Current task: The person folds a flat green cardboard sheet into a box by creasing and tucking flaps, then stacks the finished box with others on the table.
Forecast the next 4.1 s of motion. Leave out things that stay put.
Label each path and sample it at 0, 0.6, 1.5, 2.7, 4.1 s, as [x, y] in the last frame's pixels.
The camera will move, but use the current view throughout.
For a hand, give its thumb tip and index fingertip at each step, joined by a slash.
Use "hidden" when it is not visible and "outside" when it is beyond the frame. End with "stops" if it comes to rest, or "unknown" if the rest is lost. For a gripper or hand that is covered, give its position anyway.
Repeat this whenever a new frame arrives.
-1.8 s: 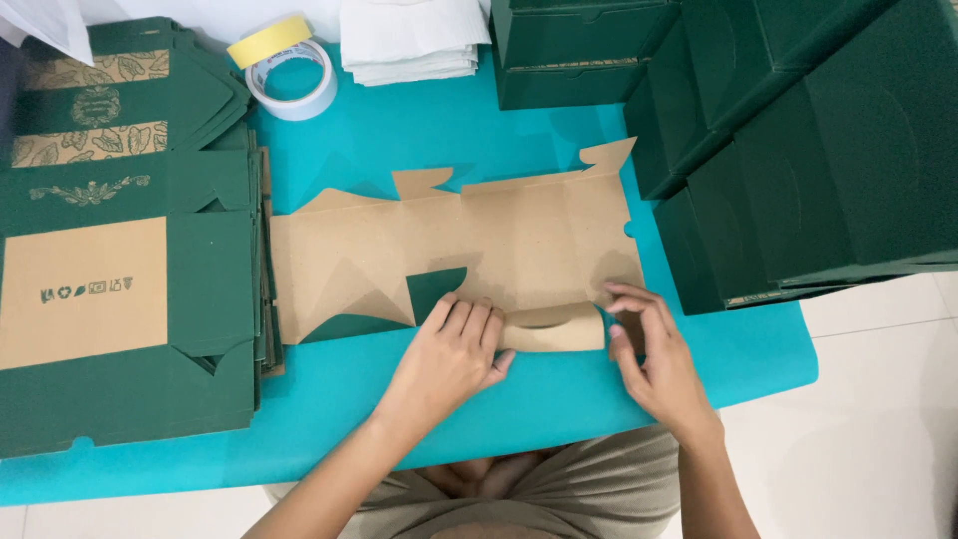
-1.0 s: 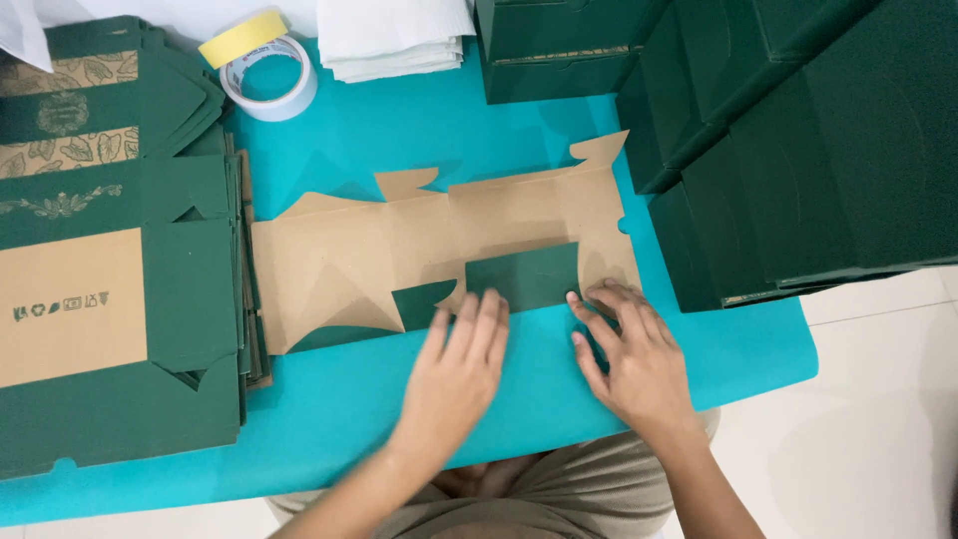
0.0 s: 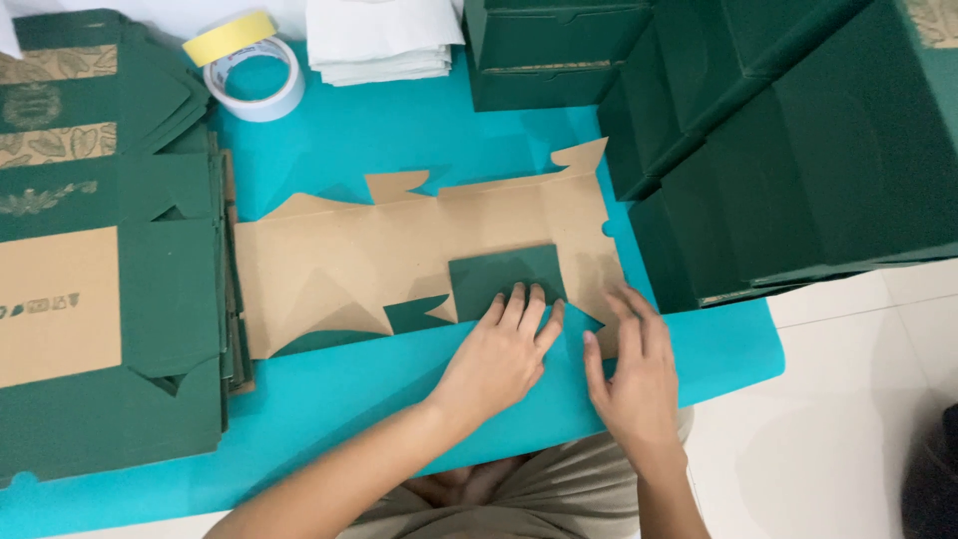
green cardboard box with brown interior: [446, 250] [444, 249] [444, 250] [453, 245] [330, 261]
left hand: [546, 357]/[560, 302] [542, 356]/[575, 306] [543, 346]/[564, 304] [346, 342]/[353, 326] [405, 342]/[404, 330]
right hand: [589, 335]/[606, 300] [617, 351]/[635, 311] [594, 325]/[593, 295] [598, 317]/[633, 302] [499, 315]/[505, 315]

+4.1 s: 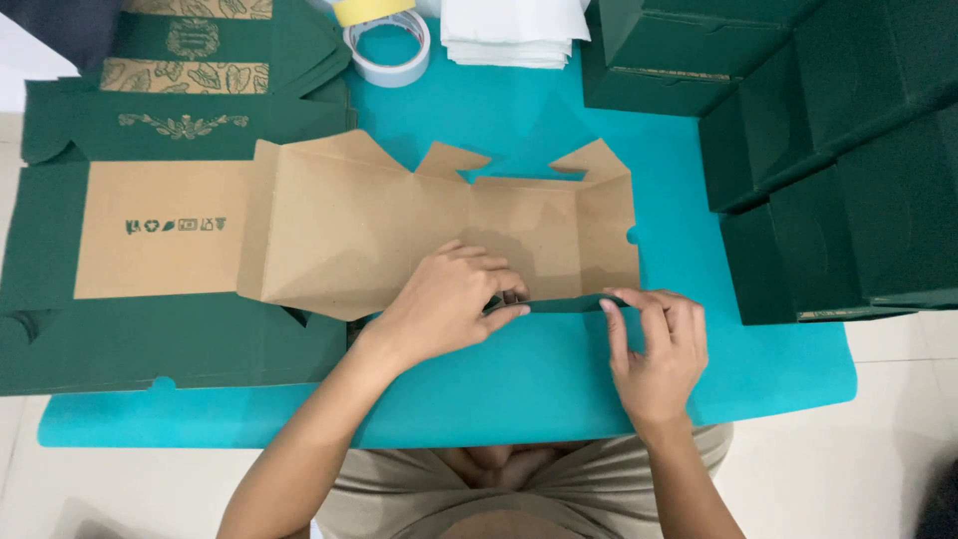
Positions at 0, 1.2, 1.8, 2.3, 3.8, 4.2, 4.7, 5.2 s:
green cardboard box with brown interior: [457, 225] [444, 223] [452, 237] [458, 237] [500, 226] [503, 230] [511, 228] [523, 234]
left hand: [524, 311]/[520, 300] [524, 316]/[521, 309] [435, 324]/[431, 311] [465, 340]/[464, 330] [481, 319]/[504, 311] [478, 318]/[503, 314] [482, 318]/[502, 313] [488, 321]/[519, 309]
right hand: [607, 298]/[618, 299] [574, 307]/[576, 311] [581, 309]/[581, 299] [581, 317]/[571, 312] [582, 324]/[567, 321] [581, 328]/[570, 320] [583, 317]/[560, 325] [578, 322]/[554, 326]

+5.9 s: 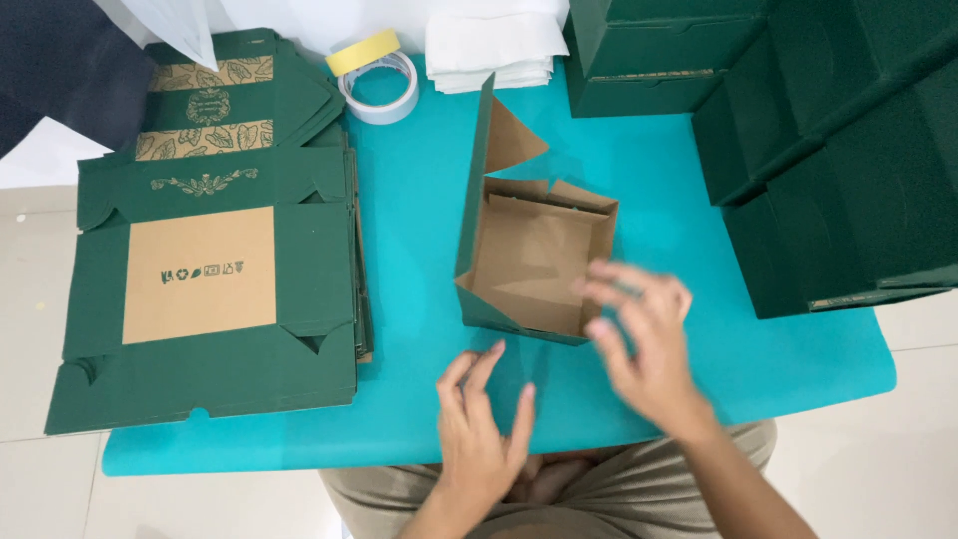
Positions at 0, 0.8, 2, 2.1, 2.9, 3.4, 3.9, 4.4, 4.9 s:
green cardboard box with brown interior: [527, 252] [538, 238] [546, 253] [546, 252] [534, 248] [534, 252] [525, 257] stops
left hand: [528, 388]/[494, 351] [462, 302]/[449, 251] [507, 375]/[508, 381] [508, 374]/[509, 381] [502, 370]/[501, 382] [508, 373]/[502, 379] [507, 375]/[502, 378] [510, 380]/[496, 374] [479, 365]/[472, 366]
right hand: [593, 322]/[577, 290] [620, 365]/[601, 309] [589, 322]/[589, 316] [593, 320]/[592, 317] [571, 332]/[556, 328] [581, 348]/[564, 314] [571, 342]/[545, 316] [568, 343]/[575, 344] [577, 337]/[566, 341]

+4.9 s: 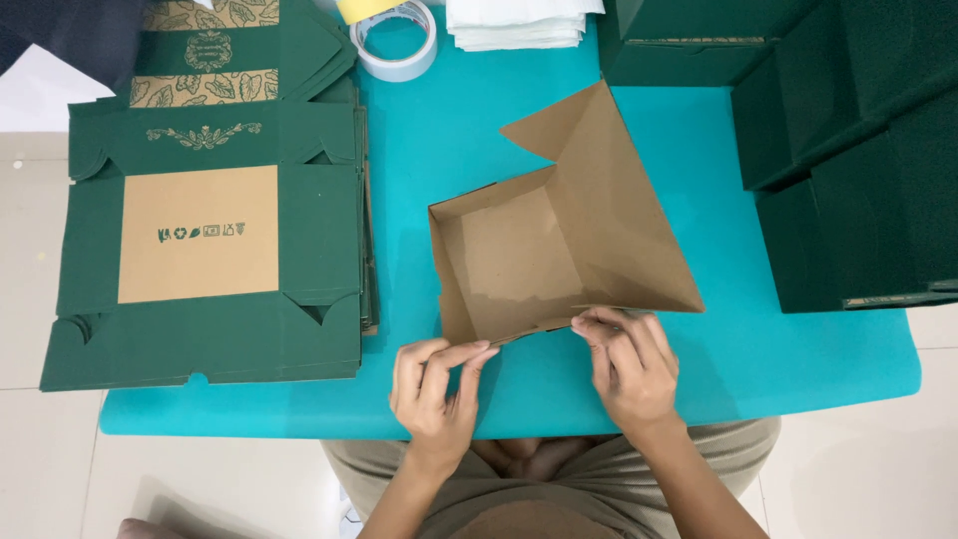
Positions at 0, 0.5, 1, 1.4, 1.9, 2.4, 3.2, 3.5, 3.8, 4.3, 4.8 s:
green cardboard box with brown interior: [548, 237] [556, 235] [547, 240] [549, 239] [563, 231] [547, 242] [540, 281] [543, 292] stops
left hand: [488, 344]/[481, 345] [493, 339]/[480, 345] [505, 341]/[493, 342] [523, 331]/[507, 352] [517, 356]/[501, 317] [452, 251]/[431, 200] [442, 277]/[388, 201] [426, 232]/[454, 192] [435, 293]/[476, 260] [439, 337]/[450, 291] [452, 343]/[458, 300]
right hand: [592, 321]/[580, 325] [586, 331]/[582, 328] [585, 336]/[580, 336] [585, 337]/[578, 337] [584, 340]/[591, 336] [588, 360]/[646, 293] [649, 241]/[729, 139] [681, 232]/[673, 180] [674, 267]/[648, 250] [666, 307]/[636, 297] [656, 317]/[632, 305]

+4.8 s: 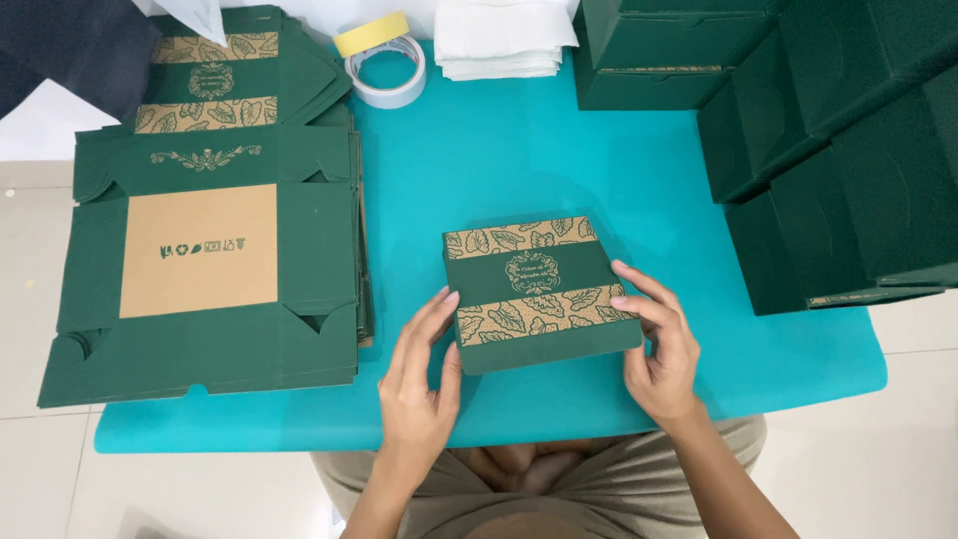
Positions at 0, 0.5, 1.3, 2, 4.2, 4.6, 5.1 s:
green cardboard box with brown interior: [536, 290] [534, 294] [529, 288] [527, 289] [777, 260] hidden outside
left hand: [448, 343]/[452, 302] [448, 367]/[456, 306] [473, 364]/[470, 320] [463, 360]/[469, 320] [535, 274]/[536, 245] outside outside
right hand: [638, 317]/[615, 304] [626, 373]/[601, 312] [608, 344]/[586, 324] [621, 351]/[594, 321] [941, 430]/outside outside outside

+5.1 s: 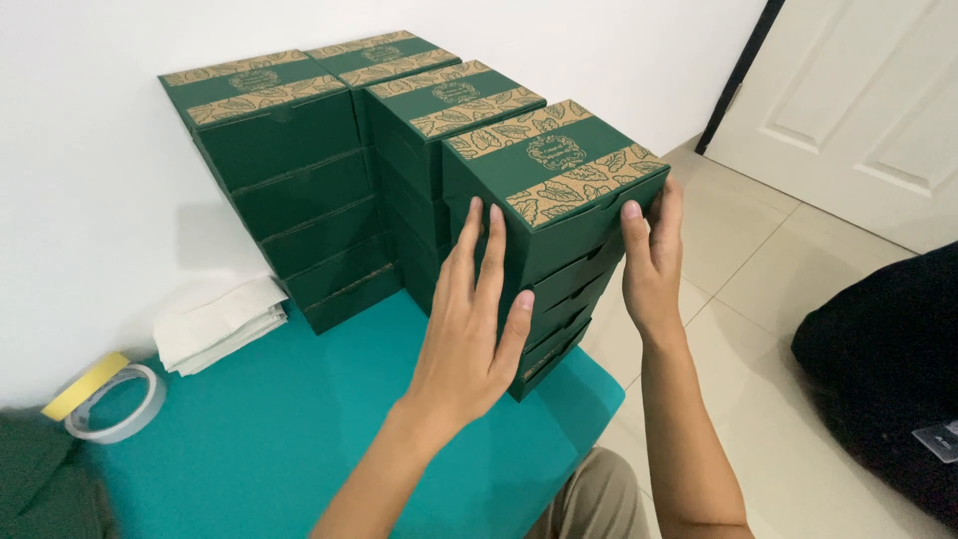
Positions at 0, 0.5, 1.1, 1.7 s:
left hand: [528, 295]/[500, 214] [531, 293]/[505, 212] [524, 351]/[489, 267] outside
right hand: [634, 204]/[636, 168] [630, 203]/[634, 164] [703, 253]/[714, 226] [416, 536]/[413, 534]

